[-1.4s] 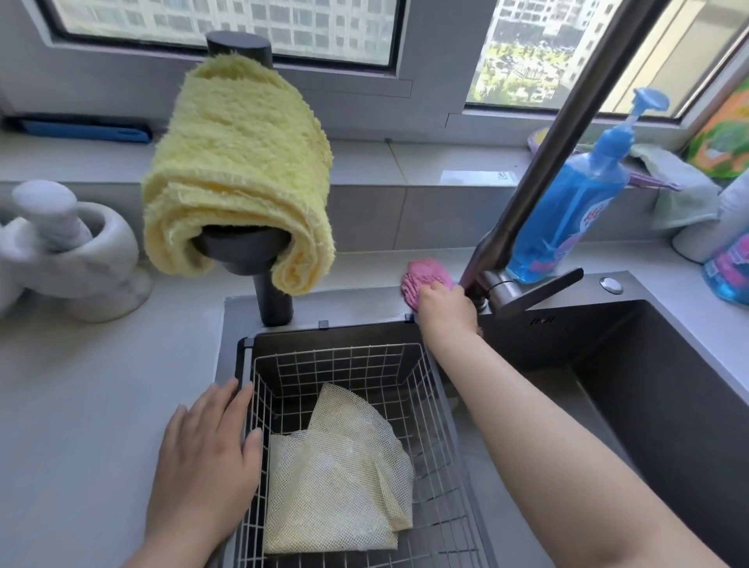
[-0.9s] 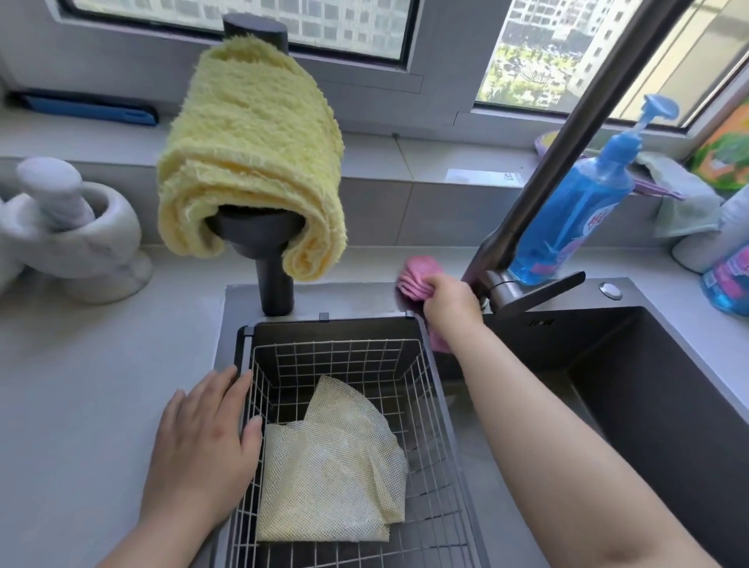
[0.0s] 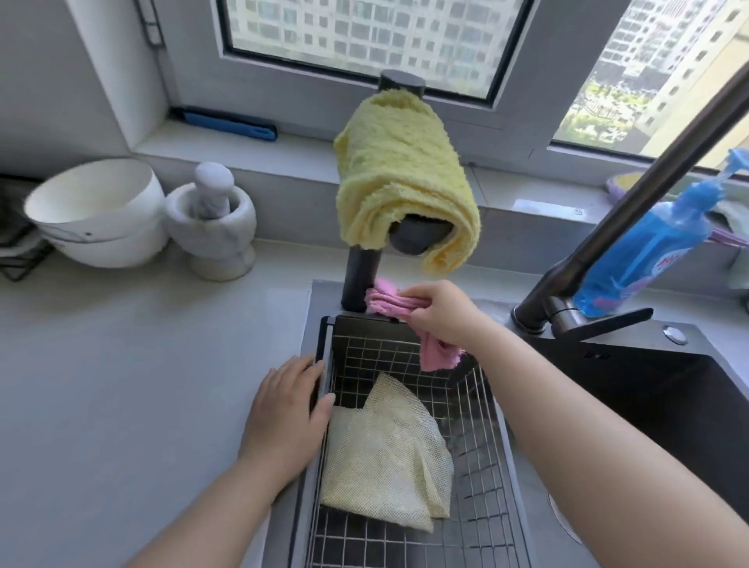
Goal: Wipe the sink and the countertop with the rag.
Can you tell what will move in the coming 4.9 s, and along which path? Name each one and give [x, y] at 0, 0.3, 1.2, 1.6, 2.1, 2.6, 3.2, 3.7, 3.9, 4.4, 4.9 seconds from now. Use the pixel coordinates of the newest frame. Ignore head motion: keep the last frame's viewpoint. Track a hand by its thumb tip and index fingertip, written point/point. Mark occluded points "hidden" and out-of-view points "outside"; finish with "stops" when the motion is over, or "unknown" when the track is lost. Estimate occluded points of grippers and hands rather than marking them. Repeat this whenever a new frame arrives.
pink rag: [400, 309] [295, 302] outside outside outside outside outside outside outside outside outside
left hand: [330, 390]/[322, 341] [172, 532]/[194, 505] outside outside outside outside outside/[608, 526] [576, 456]/[552, 409] [577, 454]/[554, 406] [507, 469]/[501, 435] [542, 450]/[522, 419]
right hand: [411, 309]/[390, 299] [306, 321]/[296, 293] outside outside outside outside outside outside outside outside outside

